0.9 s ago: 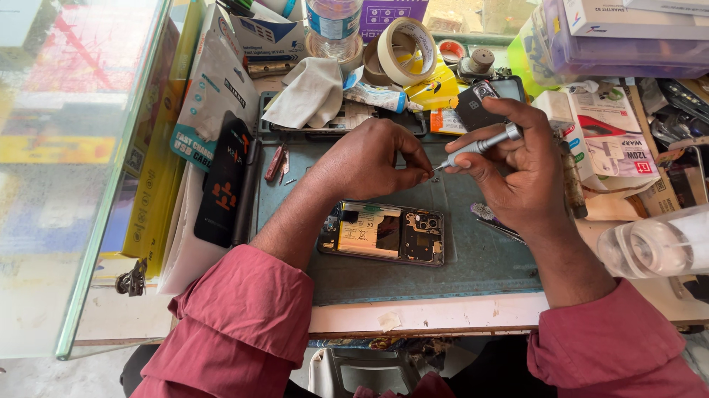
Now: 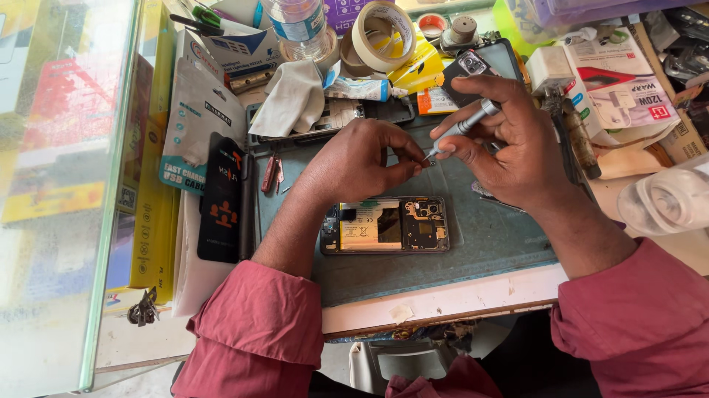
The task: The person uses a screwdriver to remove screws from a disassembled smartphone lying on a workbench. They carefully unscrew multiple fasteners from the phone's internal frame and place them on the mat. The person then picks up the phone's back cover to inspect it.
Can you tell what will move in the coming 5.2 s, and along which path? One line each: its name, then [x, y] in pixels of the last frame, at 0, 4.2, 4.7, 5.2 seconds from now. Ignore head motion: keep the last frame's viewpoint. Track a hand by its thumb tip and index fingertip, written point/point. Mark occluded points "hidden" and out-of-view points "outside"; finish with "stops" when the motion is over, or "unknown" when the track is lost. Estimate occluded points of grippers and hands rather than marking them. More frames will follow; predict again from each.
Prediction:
right hand: [445, 142]/[461, 82] [452, 140]/[473, 85] [454, 137]/[477, 82] [452, 137]/[471, 79]

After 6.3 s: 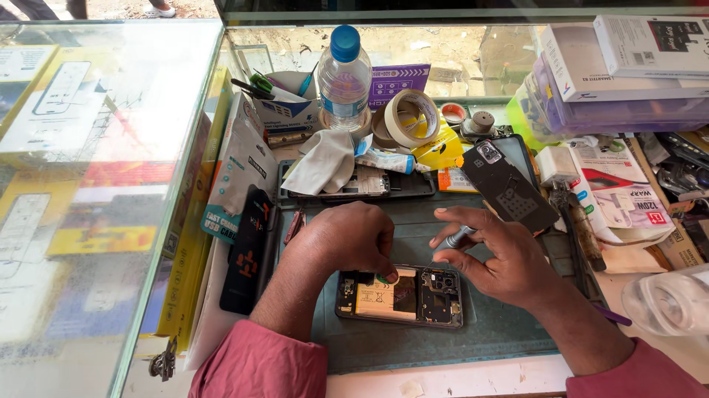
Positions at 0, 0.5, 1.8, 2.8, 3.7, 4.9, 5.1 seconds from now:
silver precision screwdriver: [452, 241] [440, 250] [443, 253] [447, 248] [505, 194] [491, 200] [483, 210]
left hand: [389, 282]/[375, 258] [387, 285]/[375, 260] [388, 289]/[375, 266] [388, 285]/[374, 263] [384, 260]/[376, 241] [416, 271]/[406, 242] [430, 256]/[419, 230]
right hand: [440, 257]/[439, 212] [437, 267]/[425, 223] [426, 276]/[422, 226] [437, 271]/[426, 223] [482, 204]/[510, 147] [470, 210]/[485, 163] [467, 220]/[483, 171]

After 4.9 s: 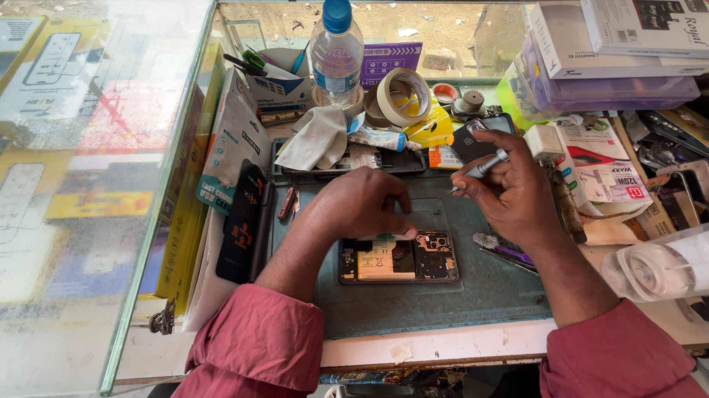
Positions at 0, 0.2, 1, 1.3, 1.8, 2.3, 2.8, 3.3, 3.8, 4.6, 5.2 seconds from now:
silver precision screwdriver: [480, 170] [473, 179] [472, 180] [473, 179] [476, 180] [479, 179] [476, 180] [475, 181] [463, 212] [430, 256] [433, 255]
left hand: [409, 238]/[400, 212] [422, 223]/[412, 200] [421, 217]/[427, 205] [419, 212]/[425, 206] [422, 212]/[427, 205] [422, 212]/[424, 204] [421, 213]/[424, 204] [420, 212]/[424, 204] [397, 216]/[396, 208] [389, 224]/[389, 217] [390, 224]/[389, 218]
right hand: [460, 181]/[476, 135] [457, 189]/[473, 142] [455, 191]/[471, 143] [457, 190]/[476, 142] [458, 189]/[480, 142] [461, 189]/[486, 140] [456, 191]/[479, 143] [456, 193]/[477, 144] [443, 229]/[451, 177] [433, 276]/[411, 239] [426, 279]/[407, 239]

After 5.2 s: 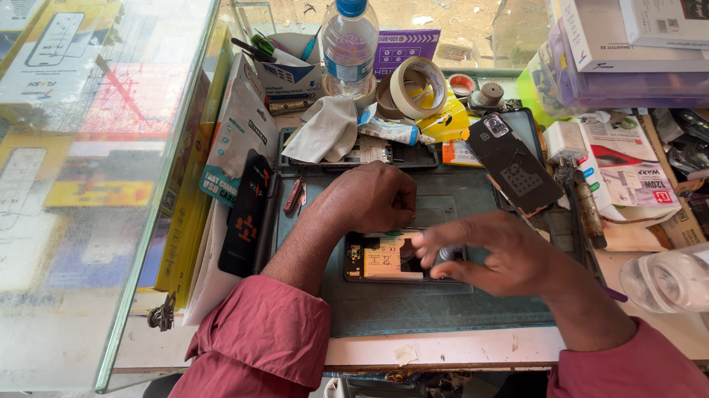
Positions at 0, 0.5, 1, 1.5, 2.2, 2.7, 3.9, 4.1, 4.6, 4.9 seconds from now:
silver precision screwdriver: [449, 254] [451, 254] [453, 246] [452, 248] [453, 253] [453, 252] [482, 195] [481, 196] [486, 195] [489, 196]
left hand: [403, 219]/[402, 212] [404, 219]/[403, 212] [406, 219]/[404, 210] [406, 219]/[404, 211] [405, 219]/[404, 211] [405, 219]/[403, 211] [427, 217]/[437, 216] [425, 217]/[435, 216] [427, 213]/[438, 214] [427, 211]/[438, 213]
right hand: [440, 278]/[423, 236] [449, 279]/[437, 233] [443, 276]/[426, 227] [442, 278]/[426, 226] [443, 287]/[426, 235] [440, 282]/[424, 236] [464, 209]/[479, 162] [465, 209]/[477, 158] [467, 207]/[486, 157] [470, 208]/[490, 157]

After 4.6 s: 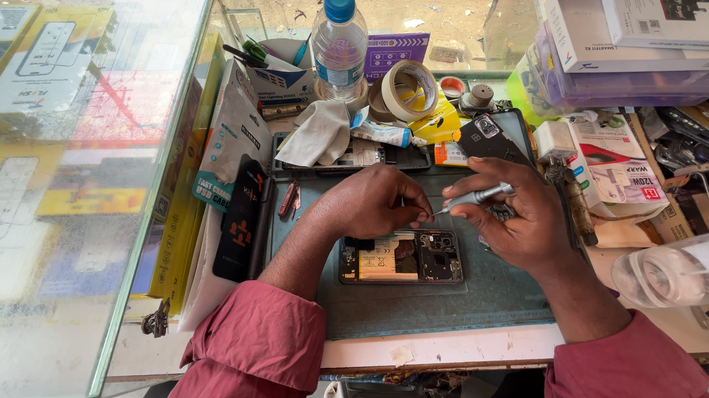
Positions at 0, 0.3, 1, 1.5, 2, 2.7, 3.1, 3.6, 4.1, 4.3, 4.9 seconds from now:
silver precision screwdriver: [474, 198] [477, 198] [477, 198] [482, 199] [461, 235] [445, 241] [443, 246] [441, 247] [438, 250] [443, 244] [444, 243]
left hand: [418, 216]/[429, 217] [418, 215]/[429, 216] [418, 215]/[432, 217] [422, 224]/[420, 216] [399, 287]/[403, 222] [391, 282]/[393, 218] stops
right hand: [457, 210]/[473, 160] [460, 210]/[477, 160] [461, 211]/[478, 164] [463, 212]/[480, 162] [444, 251]/[438, 215] [432, 259]/[428, 227] [441, 264]/[423, 231] [444, 262]/[421, 231] [436, 262]/[419, 232] [434, 274]/[418, 225] [434, 268]/[416, 226]

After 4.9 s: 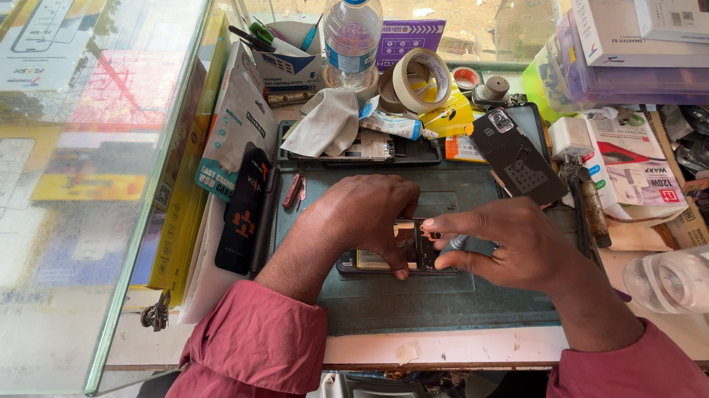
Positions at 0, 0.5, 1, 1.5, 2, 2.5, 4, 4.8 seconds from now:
silver precision screwdriver: [454, 245] [455, 247] [454, 247] [451, 250] [454, 244] [488, 204] [477, 189] [499, 181]
left hand: [396, 280]/[400, 215] [397, 280]/[400, 215] [398, 281]/[400, 215] [398, 280]/[400, 215] [397, 281]/[399, 216] [398, 280]/[400, 218] [412, 226]/[437, 206] [440, 214]/[439, 201]
right hand: [442, 270]/[426, 227] [438, 275]/[427, 222] [457, 264]/[440, 228] [446, 270]/[427, 234] [443, 272]/[426, 226] [467, 218]/[476, 168] [458, 201]/[463, 153] [486, 185]/[510, 139]

